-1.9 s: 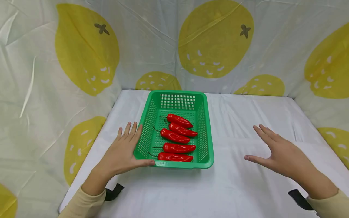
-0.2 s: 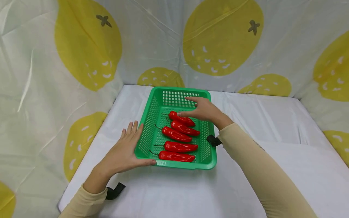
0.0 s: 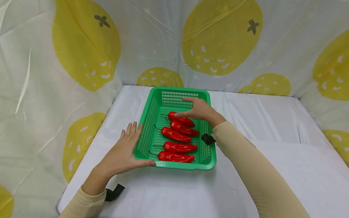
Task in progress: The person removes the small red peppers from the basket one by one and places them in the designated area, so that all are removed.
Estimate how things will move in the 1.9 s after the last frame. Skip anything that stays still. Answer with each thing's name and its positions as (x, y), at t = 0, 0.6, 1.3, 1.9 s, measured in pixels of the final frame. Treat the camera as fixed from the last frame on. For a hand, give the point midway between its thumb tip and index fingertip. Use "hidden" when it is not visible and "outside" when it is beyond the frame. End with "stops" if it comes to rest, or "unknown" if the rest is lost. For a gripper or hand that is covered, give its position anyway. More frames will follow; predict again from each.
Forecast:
red pepper: (181, 119) (181, 119) (178, 117) (182, 106)
right hand: (175, 107) (176, 112) (177, 123) (178, 109)

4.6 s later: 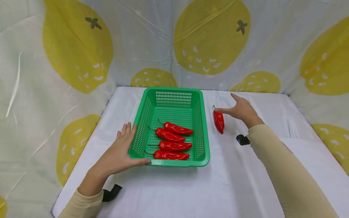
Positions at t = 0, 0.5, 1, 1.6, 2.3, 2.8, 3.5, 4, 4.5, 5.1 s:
red pepper: (178, 129) (178, 129) (178, 129) (178, 129) (178, 129) (176, 128) (177, 124) (183, 112) (210, 101) (232, 117)
right hand: (221, 102) (204, 100) (181, 104) (167, 118) (168, 127) (170, 129) (170, 126) (177, 115) (204, 101) (227, 117)

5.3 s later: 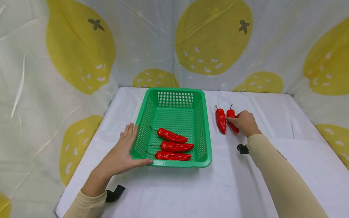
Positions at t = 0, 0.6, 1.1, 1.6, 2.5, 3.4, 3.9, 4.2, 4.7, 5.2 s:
red pepper: (172, 136) (172, 136) (172, 136) (172, 136) (172, 136) (171, 135) (171, 134) (176, 122) (212, 99) (250, 108)
right hand: (229, 121) (231, 114) (225, 105) (195, 102) (167, 122) (166, 136) (166, 138) (171, 126) (208, 103) (245, 110)

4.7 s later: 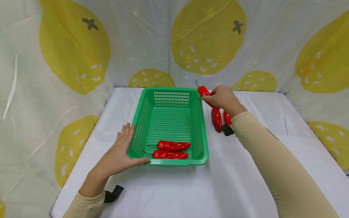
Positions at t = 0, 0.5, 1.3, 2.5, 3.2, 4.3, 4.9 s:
red pepper: (208, 97) (244, 106) (240, 120) stops
red pepper: (173, 146) (173, 146) (173, 146) (173, 146) (173, 146) (172, 143) (170, 137)
right hand: (203, 103) (240, 109) (241, 114) (196, 98) (167, 127) (166, 146) (165, 140)

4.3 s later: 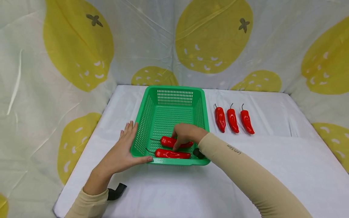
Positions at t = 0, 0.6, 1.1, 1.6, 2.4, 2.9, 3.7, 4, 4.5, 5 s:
red pepper: (176, 143) (175, 137) (182, 122) (216, 106) (266, 120) (261, 123) stops
right hand: (169, 145) (168, 140) (174, 124) (208, 106) (263, 120) (258, 123) (247, 105) (221, 101) (181, 115) (163, 139)

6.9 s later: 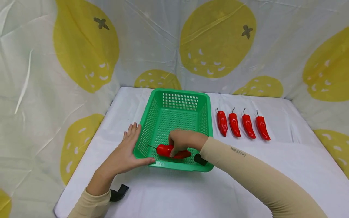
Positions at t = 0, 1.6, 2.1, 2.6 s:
red pepper: (173, 152) (286, 121) (282, 127) (278, 131)
right hand: (168, 153) (284, 122) unknown

